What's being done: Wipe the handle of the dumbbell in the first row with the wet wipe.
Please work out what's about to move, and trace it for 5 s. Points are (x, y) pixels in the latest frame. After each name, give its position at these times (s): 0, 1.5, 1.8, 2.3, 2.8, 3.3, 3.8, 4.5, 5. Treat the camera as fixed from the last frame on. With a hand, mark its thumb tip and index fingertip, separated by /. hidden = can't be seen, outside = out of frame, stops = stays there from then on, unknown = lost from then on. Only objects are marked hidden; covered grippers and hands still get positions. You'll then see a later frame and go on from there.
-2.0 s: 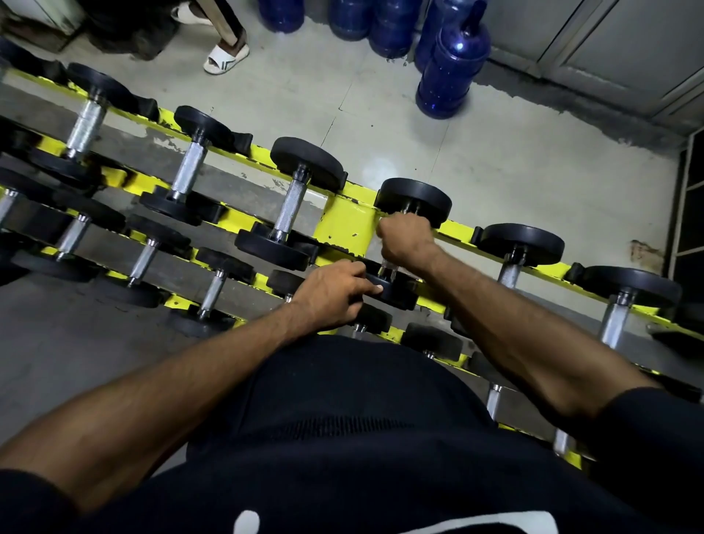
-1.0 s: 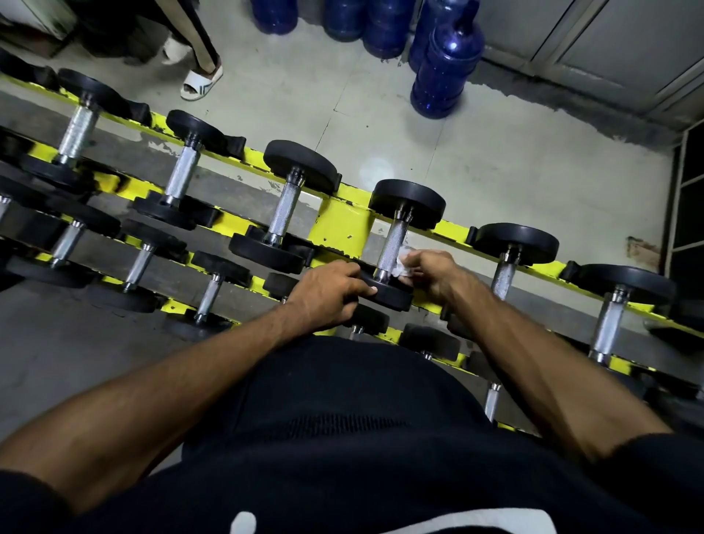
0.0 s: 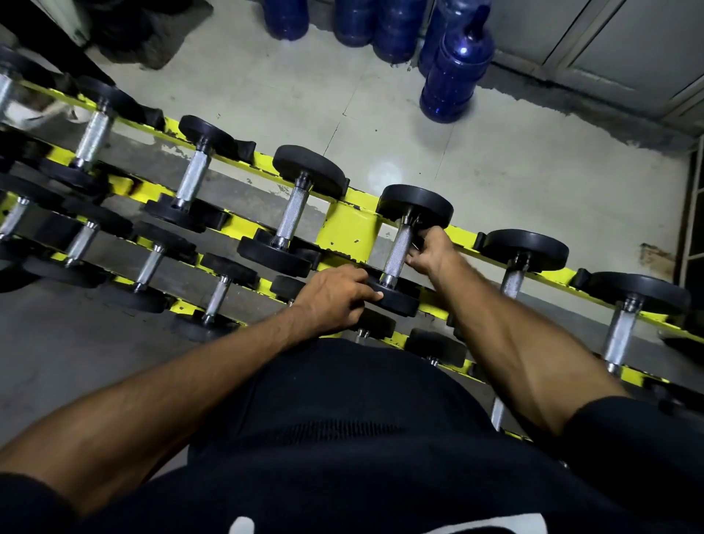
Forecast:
small white wet wipe: (415, 249) hidden hidden (414, 257) (413, 248) (393, 245) (382, 251) (402, 273) (389, 266)
right hand: (415, 236)/(411, 227) (395, 250)/(391, 246) (380, 252)/(382, 252) (412, 260)/(413, 249) (411, 254)/(414, 241) (397, 252)/(392, 243) (389, 255)/(387, 251) (408, 278)/(407, 265) (397, 273)/(397, 262)

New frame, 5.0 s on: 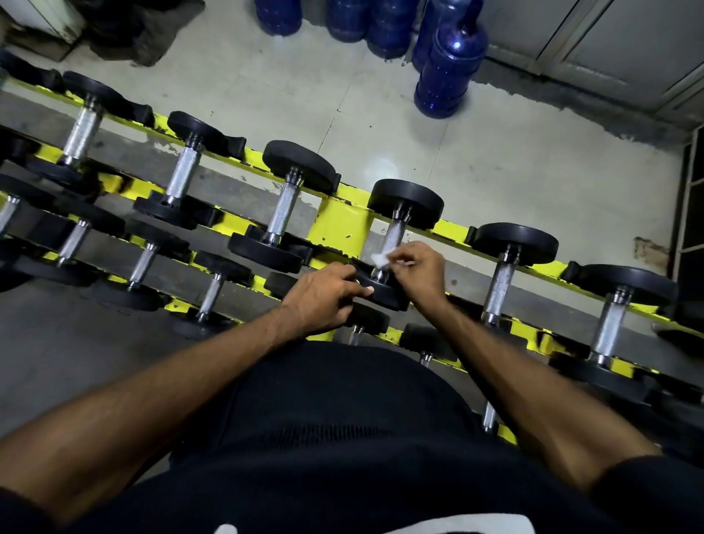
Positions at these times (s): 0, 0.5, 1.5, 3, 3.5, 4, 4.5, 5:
small white wet wipe: (381, 261) (390, 263) (410, 268) (489, 329) (520, 303) (482, 303) (501, 313) (503, 320)
left hand: (354, 302)/(371, 288) (354, 307)/(372, 288) (374, 301)/(373, 284) (485, 335)/(486, 321) (494, 336)/(493, 319) (488, 342)/(487, 323) stops
right hand: (389, 267)/(388, 257) (373, 264)/(375, 263) (411, 275)/(414, 269) (488, 332)/(489, 323) (518, 310)/(528, 301) (497, 310)/(484, 298) (513, 321)/(517, 324) (516, 319)/(506, 320)

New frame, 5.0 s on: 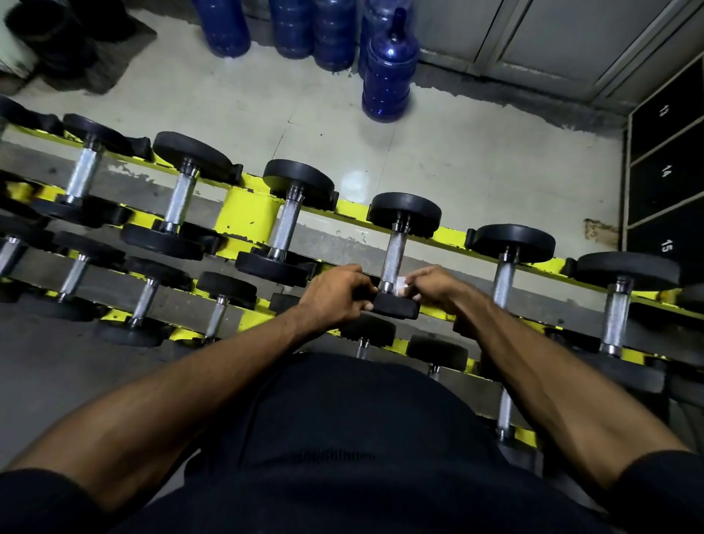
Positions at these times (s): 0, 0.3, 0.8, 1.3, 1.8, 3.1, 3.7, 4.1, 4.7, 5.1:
small white wet wipe: (400, 287) (398, 289) (372, 270) (373, 273) (376, 269) (370, 284) (397, 286) (394, 289) (396, 282) (374, 281)
left hand: (374, 307)/(373, 289) (373, 305)/(374, 287) (367, 303)/(372, 295) (370, 308)/(372, 299) (382, 309)/(373, 298) (367, 339)/(374, 296) (389, 321)/(372, 299) (382, 313)/(364, 303) (378, 316)/(370, 301) (373, 315)/(365, 305)
right hand: (413, 285)/(402, 286) (404, 294)/(387, 292) (379, 274)/(372, 266) (381, 276)/(375, 266) (386, 274)/(382, 265) (376, 279)/(380, 275) (406, 292)/(394, 287) (401, 296)/(383, 290) (395, 291)/(397, 284) (384, 285)/(377, 278)

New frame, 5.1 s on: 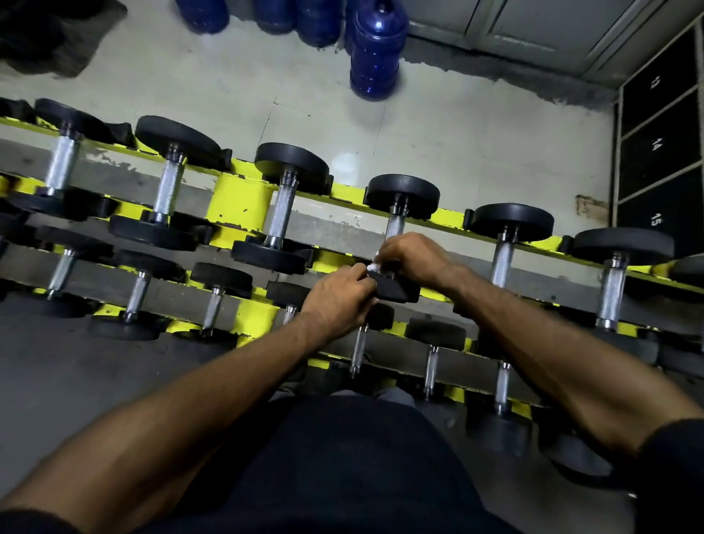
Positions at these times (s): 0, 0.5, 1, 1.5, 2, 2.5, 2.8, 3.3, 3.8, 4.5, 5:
small white wet wipe: (374, 266) (386, 262) (398, 258) (405, 246) (405, 242) (404, 238) (377, 237) (384, 244) (391, 251) (402, 266) (390, 239)
left hand: (375, 300)/(366, 291) (375, 297)/(369, 289) (383, 295)/(368, 289) (389, 291)/(371, 285) (388, 291)/(370, 283) (389, 289)/(370, 280) (388, 288)/(371, 281) (380, 288)/(371, 284) stops
right hand: (385, 269)/(377, 263) (387, 243)/(384, 242) (392, 253)/(399, 251) (405, 250)/(405, 241) (404, 247)/(404, 240) (403, 240)/(402, 239) (384, 243)/(379, 235) (384, 255)/(375, 248) (394, 256)/(396, 251) (404, 266)/(400, 267) (383, 246)/(381, 228)

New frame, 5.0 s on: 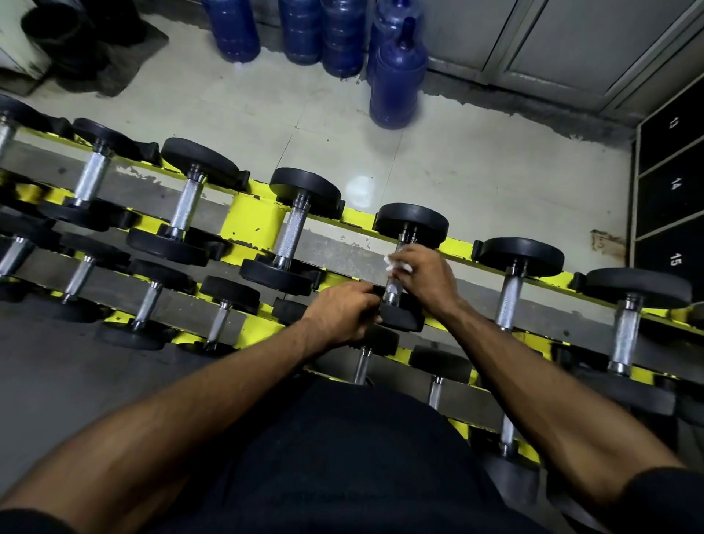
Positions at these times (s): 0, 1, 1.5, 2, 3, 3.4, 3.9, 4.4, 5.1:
small white wet wipe: (396, 266) (403, 291) (403, 295) (406, 256) (389, 261) (412, 254) (414, 267) hidden hidden
right hand: (389, 273)/(388, 255) (409, 296)/(410, 291) (412, 300)/(397, 301) (406, 259)/(405, 250) (388, 263)/(394, 259) (420, 255)/(417, 250) (415, 252)/(409, 245) (408, 252)/(396, 236) (397, 254)/(397, 250)

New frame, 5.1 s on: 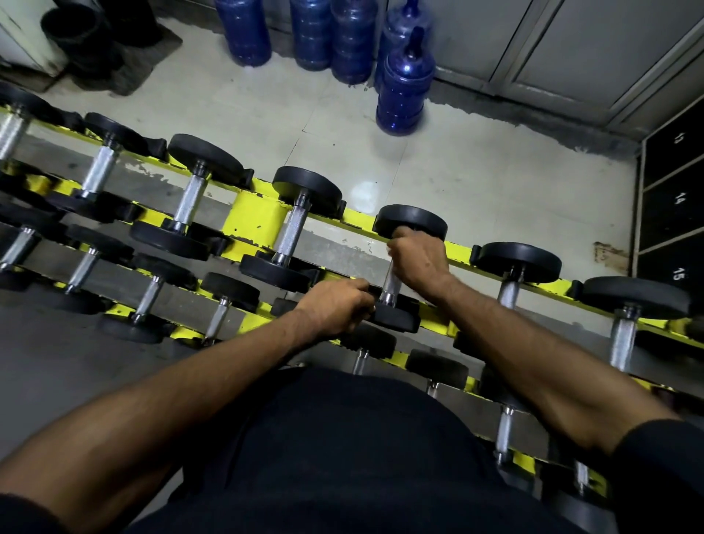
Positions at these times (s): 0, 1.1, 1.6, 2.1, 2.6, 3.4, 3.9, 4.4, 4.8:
small white wet wipe: hidden (410, 270) (412, 262) (389, 261) (396, 270) (406, 285) (390, 277) (394, 272) (398, 268)
right hand: (395, 255)/(396, 251) (407, 277)/(405, 266) (406, 267)/(413, 261) (395, 265)/(387, 255) (383, 280)/(376, 276) (411, 293)/(402, 285) (391, 289)/(392, 280) (381, 263)/(380, 266) (402, 275)/(394, 260)

